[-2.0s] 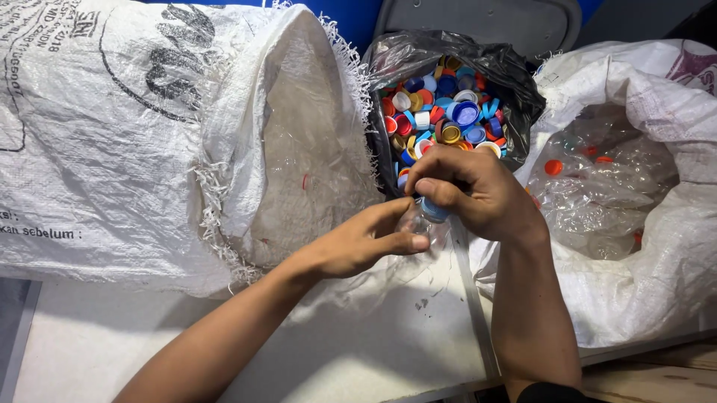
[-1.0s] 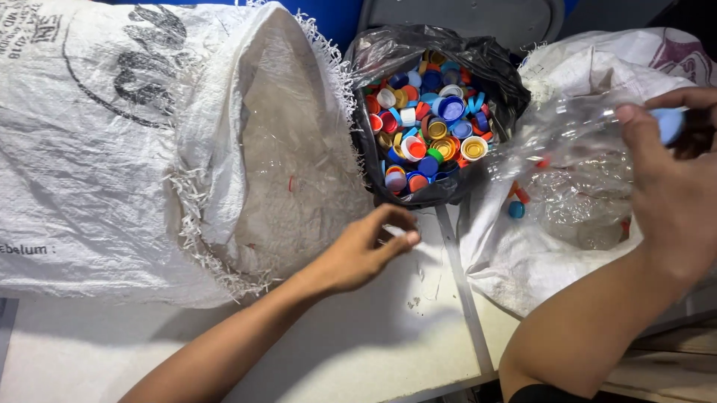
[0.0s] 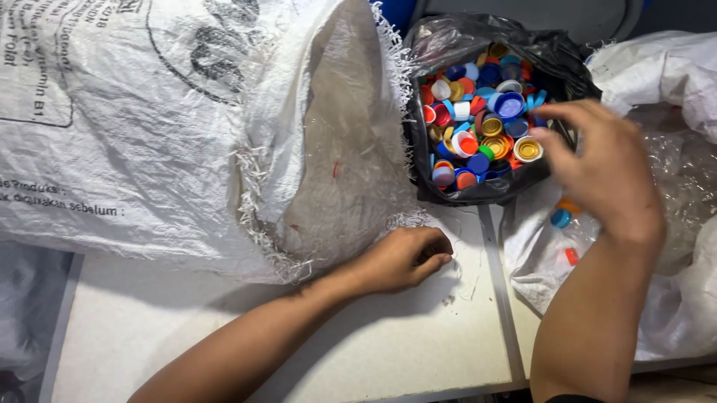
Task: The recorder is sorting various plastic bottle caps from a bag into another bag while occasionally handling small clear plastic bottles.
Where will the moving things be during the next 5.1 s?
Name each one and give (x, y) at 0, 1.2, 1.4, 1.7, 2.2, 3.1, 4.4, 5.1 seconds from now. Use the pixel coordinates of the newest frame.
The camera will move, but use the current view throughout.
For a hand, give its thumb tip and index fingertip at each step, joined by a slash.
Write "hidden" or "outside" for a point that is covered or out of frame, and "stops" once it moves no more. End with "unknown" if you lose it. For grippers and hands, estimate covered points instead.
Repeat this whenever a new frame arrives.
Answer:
clear plastic bottle with red neck ring: hidden (422, 232) (433, 250) (419, 236) (410, 241) (404, 224) (395, 218) (396, 220)
orange-red bottle cap: hidden hidden hidden hidden hidden (462, 135) (401, 202) (405, 209)
left hand: (448, 260)/(445, 252) (433, 224)/(439, 236) (439, 238)/(445, 231) (435, 230)/(435, 223) (427, 219)/(433, 218) (436, 225)/(414, 235) (413, 212)/(407, 235) (425, 223)/(414, 237)
right hand: (539, 135)/(546, 114) (474, 143)/(474, 129) (461, 135)/(457, 115) (457, 128)/(452, 108) (523, 107)/(526, 94) (467, 137)/(463, 122) (407, 210)/(401, 194) (405, 220)/(400, 198)

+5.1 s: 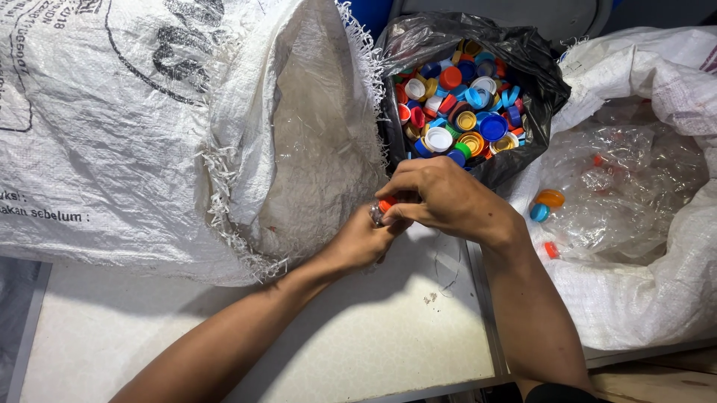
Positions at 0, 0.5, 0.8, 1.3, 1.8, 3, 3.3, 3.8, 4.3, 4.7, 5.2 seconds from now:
clear plastic bottle with red neck ring: (380, 217) (372, 214) (418, 204) (505, 185) (608, 163) hidden hidden hidden hidden hidden hidden
orange-red bottle cap: (387, 205) (378, 205) (367, 192) (371, 191) (657, 128) hidden hidden hidden hidden hidden hidden
clear plastic bottle with pinkish neck: hidden hidden hidden hidden hidden hidden hidden hidden hidden (405, 169) (410, 223)
left hand: (409, 219)/(398, 233) (396, 220)/(395, 228) (385, 215)/(387, 222) (382, 216)/(384, 217) (413, 214)/(404, 184) (414, 217)/(413, 207) (417, 222)/(419, 218) (403, 214)/(403, 217) (400, 211)/(404, 217) (373, 193)/(389, 183) (403, 209)/(390, 192)
right hand: (388, 216)/(382, 193) (376, 217)/(380, 199) (361, 203)/(380, 196) (355, 190)/(381, 198) (639, 128)/(664, 138) (539, 143)/(556, 120) (350, 212)/(335, 182) (246, 233)/(237, 221) (285, 194)/(284, 155) (414, 189)/(412, 151) (477, 132)/(482, 111)

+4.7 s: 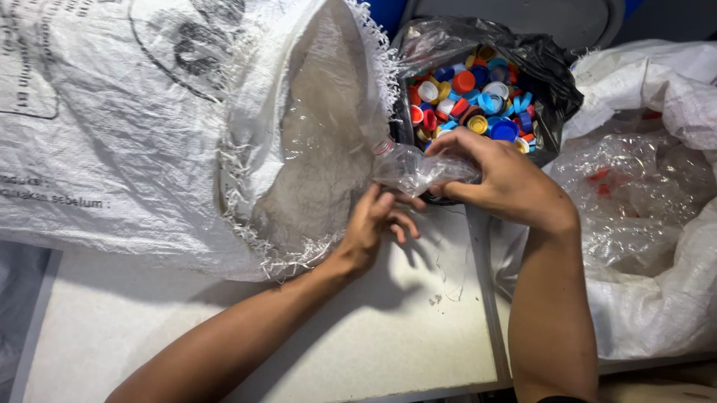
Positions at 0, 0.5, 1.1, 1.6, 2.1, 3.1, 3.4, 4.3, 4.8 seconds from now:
clear plastic bottle with pinkish neck: (423, 170) (424, 224) (417, 225) (428, 241) (427, 245) (429, 248) (419, 256) (420, 260) (423, 262)
left hand: (389, 193)/(405, 184) (417, 210)/(405, 193) (414, 212)/(408, 195) (420, 220)/(416, 206) (423, 224)/(414, 210) (428, 223)/(415, 214) (430, 231)/(408, 222) (422, 229)/(410, 208) (424, 230)/(413, 209)
right hand: (433, 190)/(431, 152) (496, 136)/(502, 115) (464, 157)/(468, 134) (446, 188)/(450, 163) (448, 160)/(452, 139) (440, 192)/(459, 178) (451, 196)/(454, 181) (424, 223)/(412, 208) (418, 224)/(408, 205)

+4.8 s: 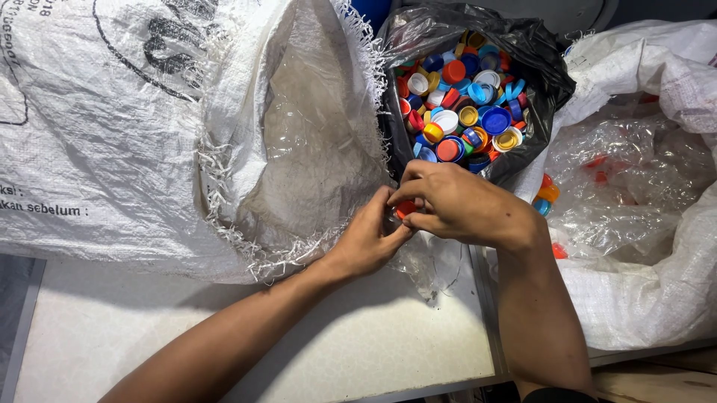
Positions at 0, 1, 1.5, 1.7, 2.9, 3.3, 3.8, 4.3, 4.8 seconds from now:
clear plastic bottle with pinkish neck: (417, 257) (414, 259) (411, 254) (428, 228) hidden hidden hidden hidden hidden
orange-red bottle cap: (406, 209) (398, 205) (395, 204) (441, 193) hidden hidden hidden hidden hidden
slim clear bottle: hidden hidden hidden hidden hidden hidden (382, 163) (406, 187) (369, 206)
left hand: (416, 225)/(406, 204) (408, 216)/(393, 206) (407, 218)/(391, 205) (406, 214)/(397, 191) (419, 218)/(414, 219) (410, 232)/(415, 217) (412, 220)/(393, 186) (426, 237)/(364, 158) (395, 205)/(371, 155)
right hand: (409, 219)/(399, 201) (386, 209)/(400, 203) (391, 209)/(406, 199) (427, 201)/(443, 178) (491, 173)/(514, 125) (343, 170)/(341, 159) (360, 165)/(370, 136) (403, 213)/(411, 170) (484, 116)/(486, 102)

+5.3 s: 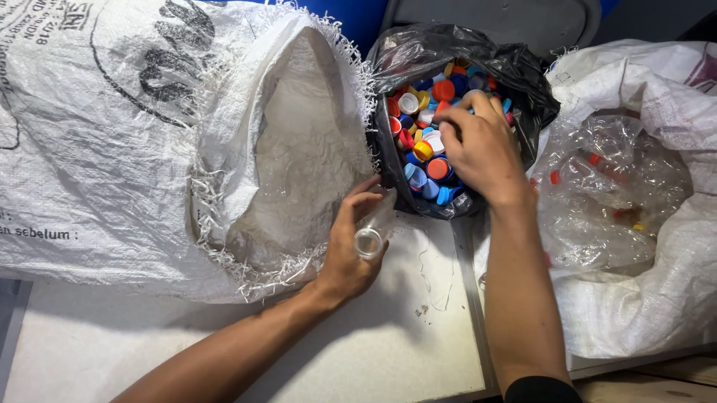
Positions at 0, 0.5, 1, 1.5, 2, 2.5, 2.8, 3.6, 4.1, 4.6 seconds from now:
white cap with blue top: hidden hidden (377, 185) (361, 183) (364, 186) (468, 101) (468, 101) (468, 101) (468, 101) hidden
left hand: (390, 234)/(379, 196) (385, 224)/(374, 200) (374, 227)/(372, 197) (373, 228)/(365, 189) (378, 230)/(372, 194) (376, 224)/(379, 198) stops
right hand: (444, 125)/(438, 117) (404, 129)/(406, 109) (385, 185)/(366, 175) (361, 178)/(349, 168) (365, 186)/(357, 178) (512, 141)/(508, 130) (498, 165)/(500, 137) (497, 122)/(500, 93) (504, 133)/(508, 117) (501, 147)/(510, 102)

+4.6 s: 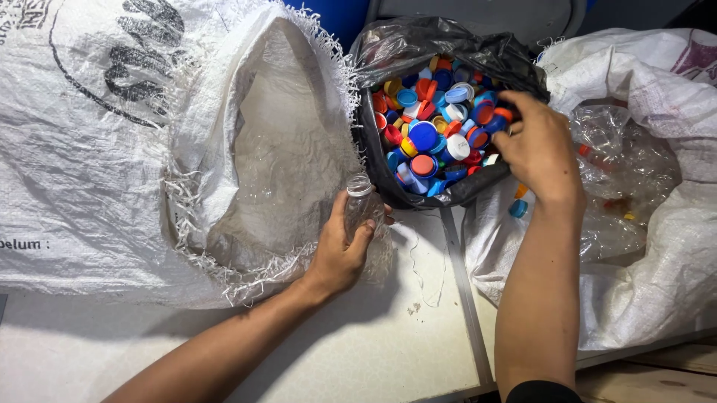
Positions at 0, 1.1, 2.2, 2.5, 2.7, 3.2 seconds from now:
off-white bottle cap: hidden (366, 184) (377, 183) (375, 184) (377, 185) (433, 85)
right hand: (496, 139)/(505, 93) (376, 196)/(350, 171) (339, 192)/(399, 188) (378, 203)/(366, 162) (374, 200)/(369, 174) (413, 120)/(433, 97)

